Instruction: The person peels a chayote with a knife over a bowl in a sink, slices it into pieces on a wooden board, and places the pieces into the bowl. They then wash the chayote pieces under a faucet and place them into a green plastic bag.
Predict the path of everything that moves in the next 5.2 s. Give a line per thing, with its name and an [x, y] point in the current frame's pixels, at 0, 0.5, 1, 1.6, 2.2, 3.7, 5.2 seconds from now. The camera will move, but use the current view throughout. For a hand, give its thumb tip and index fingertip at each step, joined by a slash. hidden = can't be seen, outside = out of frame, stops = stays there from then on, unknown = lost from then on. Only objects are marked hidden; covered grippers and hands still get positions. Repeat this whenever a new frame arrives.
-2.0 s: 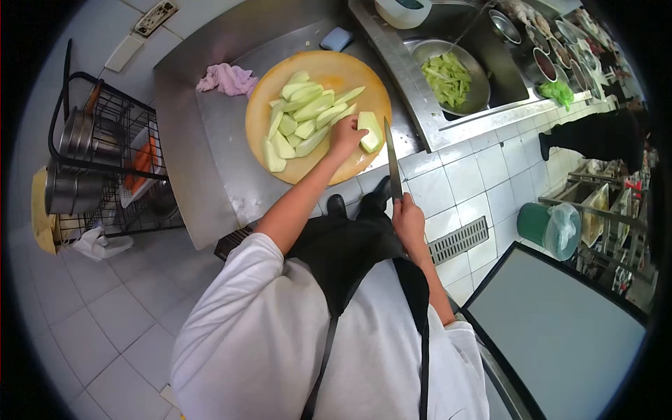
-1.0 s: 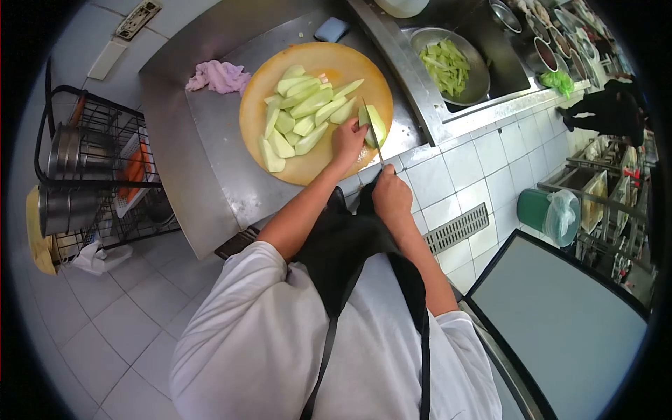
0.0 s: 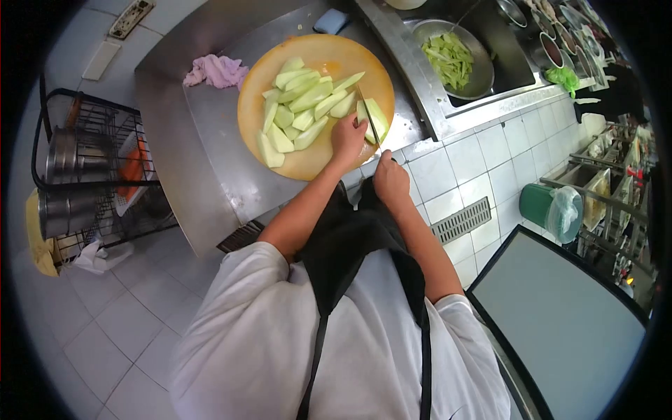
knife with orange handle: [374, 129] [376, 134] [378, 171] [366, 169] [360, 172] [360, 194] [398, 190]
peeled chayote wedge: [363, 119] [353, 126] [343, 106] stops
long peeled chayote slice: [311, 133] [311, 133] [338, 143] [342, 145] [343, 144] [330, 138] [333, 133]
left hand: [367, 122]/[361, 122] [352, 142]/[345, 117] [331, 154]/[327, 143] [330, 151]/[327, 149] [331, 153]/[328, 151] [327, 156]/[317, 147] [338, 150]/[334, 134]
right hand: [385, 165]/[387, 164] [384, 168]/[392, 171] [387, 197]/[391, 205] [376, 193]/[383, 204] [371, 196]/[378, 207] [380, 219]/[390, 220] [409, 219]/[415, 225]

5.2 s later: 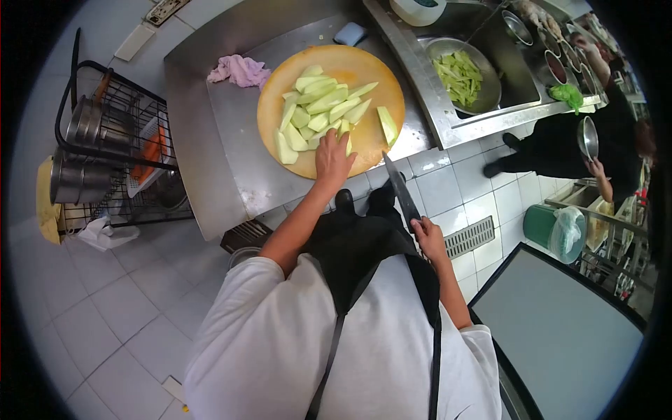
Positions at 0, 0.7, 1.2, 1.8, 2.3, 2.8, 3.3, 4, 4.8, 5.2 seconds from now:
knife with orange handle: [403, 194] [408, 197] [404, 194] [425, 190] [412, 148] [401, 146] [397, 143] [389, 161] [395, 186] [405, 187]
long peeled chayote slice: [345, 134] [317, 123] [297, 109] [293, 116] stops
left hand: [349, 151]/[346, 135] [306, 124]/[306, 113] [294, 122]/[289, 108] [394, 135]/[384, 121] [378, 128]/[382, 124] [379, 127]/[378, 122] [378, 128]/[375, 124] [376, 129]/[373, 126] [375, 137]/[371, 132] [418, 73]/[406, 61]
right hand: [413, 222]/[418, 229] [411, 223]/[413, 234] [409, 221]/[412, 231] [422, 215]/[420, 226] [413, 172]/[416, 183] [404, 169]/[408, 180] [402, 165]/[406, 175] [396, 180]/[402, 188] [408, 215]/[412, 221] [416, 218]/[420, 224]

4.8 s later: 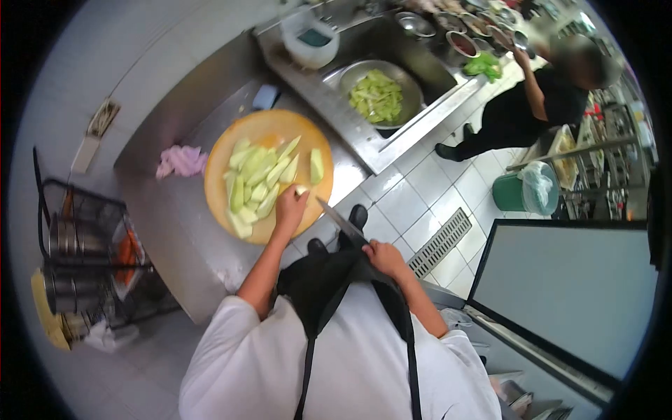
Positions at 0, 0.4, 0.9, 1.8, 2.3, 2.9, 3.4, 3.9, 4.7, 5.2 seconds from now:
knife with orange handle: [344, 225] [352, 223] [376, 221] [317, 191] [329, 197] [330, 199] [335, 206] [344, 208] [303, 159] [303, 159]
peeled chayote chunk: [316, 166] [316, 166] [312, 158] [290, 171] [290, 171] [290, 171] [290, 171] [290, 171] [290, 171] hidden
long peeled chayote slice: [268, 202] [268, 202] [268, 202] [266, 199] [305, 181] [308, 189] [308, 189] [305, 183] [299, 187] [299, 187]
left hand: [310, 189]/[306, 185] [326, 118]/[313, 110] [318, 170]/[307, 158] [259, 200]/[267, 204] [310, 190]/[300, 193] [302, 193]/[299, 193] [332, 105]/[324, 90] [310, 192]/[300, 177] [318, 202]/[306, 186] [343, 189]/[324, 180]
right hand: [365, 247]/[372, 250] [372, 247]/[379, 250] [385, 242]/[394, 253] [326, 209]/[334, 212] [337, 220]/[345, 222] [338, 222]/[346, 224] [343, 226]/[350, 228] [355, 229]/[362, 230] [361, 143]/[361, 139] [406, 86]/[410, 88]

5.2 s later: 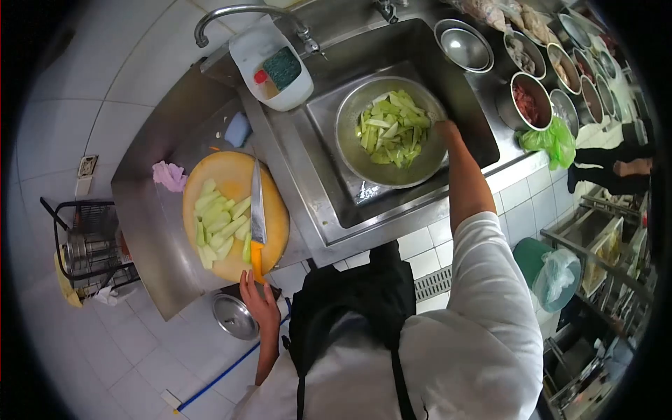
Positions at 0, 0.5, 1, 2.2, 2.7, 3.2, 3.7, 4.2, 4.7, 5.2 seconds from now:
green plastic bag: [550, 142] [550, 142] [540, 132] [543, 146] [512, 152] [426, 132] [477, 176] [541, 200] [604, 216] [574, 200]
whole green chayote: hidden hidden hidden hidden hidden [417, 152] [496, 209] [555, 232] [580, 221] [564, 219]
left hand: [267, 284]/[251, 272] [276, 256]/[262, 244] [292, 266]/[279, 255] [358, 218]/[357, 204] [436, 184]/[429, 167] [395, 134]/[411, 129] [434, 148]/[441, 148] [506, 139]/[513, 148] [593, 214]/[585, 202] [572, 213]/[568, 201]
right hand: [436, 125]/[443, 126] [485, 153]/[487, 147] [541, 137]/[555, 133] [537, 154]/[545, 149] [494, 162]/[512, 141] [426, 195]/[453, 144] [472, 225]/[505, 188] [570, 242]/[563, 220] [586, 246]/[605, 233] [583, 206]/[581, 197]

